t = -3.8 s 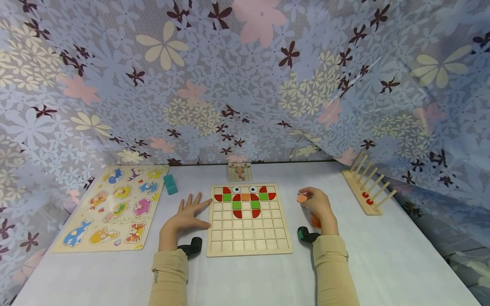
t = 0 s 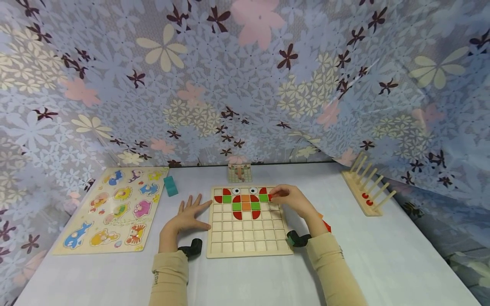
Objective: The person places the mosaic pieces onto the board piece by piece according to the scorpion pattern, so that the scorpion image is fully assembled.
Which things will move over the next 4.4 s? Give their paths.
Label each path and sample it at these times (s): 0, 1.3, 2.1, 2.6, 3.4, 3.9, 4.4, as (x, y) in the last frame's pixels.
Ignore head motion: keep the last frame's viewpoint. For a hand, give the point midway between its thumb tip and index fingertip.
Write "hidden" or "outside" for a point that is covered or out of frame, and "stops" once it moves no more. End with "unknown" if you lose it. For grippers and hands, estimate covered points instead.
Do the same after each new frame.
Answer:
orange square tile: hidden (316, 216) (305, 206) (288, 198) (260, 201) (247, 210) (246, 215)
right hand: (277, 196) (318, 216) (309, 205) (293, 196) (265, 198) (254, 208) (254, 213)

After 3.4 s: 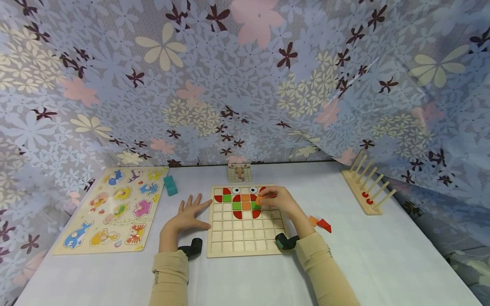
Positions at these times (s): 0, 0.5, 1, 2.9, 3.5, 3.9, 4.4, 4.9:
orange square tile: (260, 201) (247, 210) (246, 214) stops
orange square tile: (313, 221) (313, 221) (313, 221) (311, 219) (307, 212) (295, 203) (269, 201) (250, 216)
right hand: (265, 198) (254, 207) (254, 212) (310, 217) (307, 211) (295, 200) (270, 200) (254, 214)

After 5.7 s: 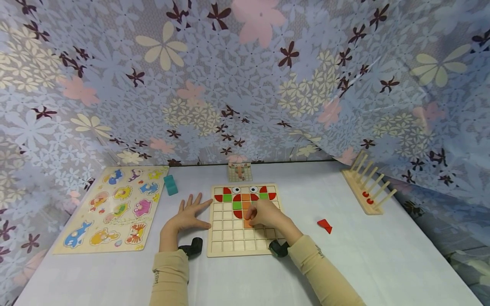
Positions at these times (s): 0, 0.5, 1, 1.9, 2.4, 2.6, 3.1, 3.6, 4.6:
red quarter-circle tile: (325, 224) (325, 224) (325, 224) (325, 224) (321, 222) (316, 218) (300, 207) (278, 207) (248, 232)
right hand: (254, 221) (257, 220) (283, 209) (321, 213) (325, 223) (320, 219) (306, 209) (285, 210) (254, 229)

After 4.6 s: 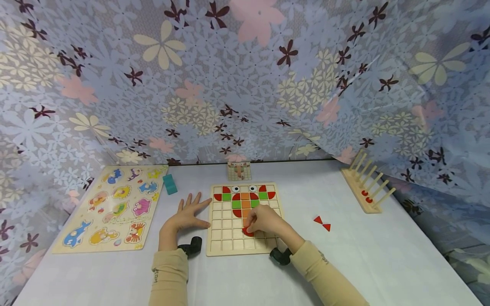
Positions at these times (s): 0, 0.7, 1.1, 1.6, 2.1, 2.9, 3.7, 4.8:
red triangle tile: (327, 227) (327, 227) (327, 227) (327, 227) (327, 227) (317, 219) (282, 198) (261, 228)
right hand: (253, 228) (256, 229) (261, 223) (292, 211) (316, 213) (321, 220) (285, 197) (265, 224)

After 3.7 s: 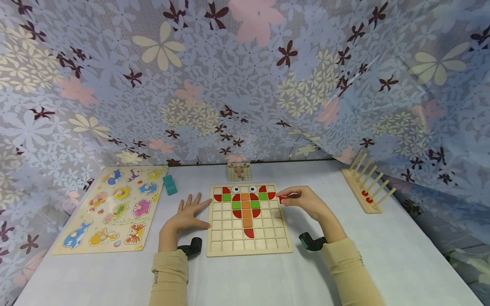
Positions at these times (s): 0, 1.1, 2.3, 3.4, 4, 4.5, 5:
red triangle tile: (282, 198) (261, 228) (259, 234) stops
red triangle tile: (316, 217) (316, 217) (316, 217) hidden (317, 208) (293, 201) (279, 207)
right hand: (285, 198) (266, 224) (274, 219) (312, 208) (315, 210) (298, 200) (284, 209)

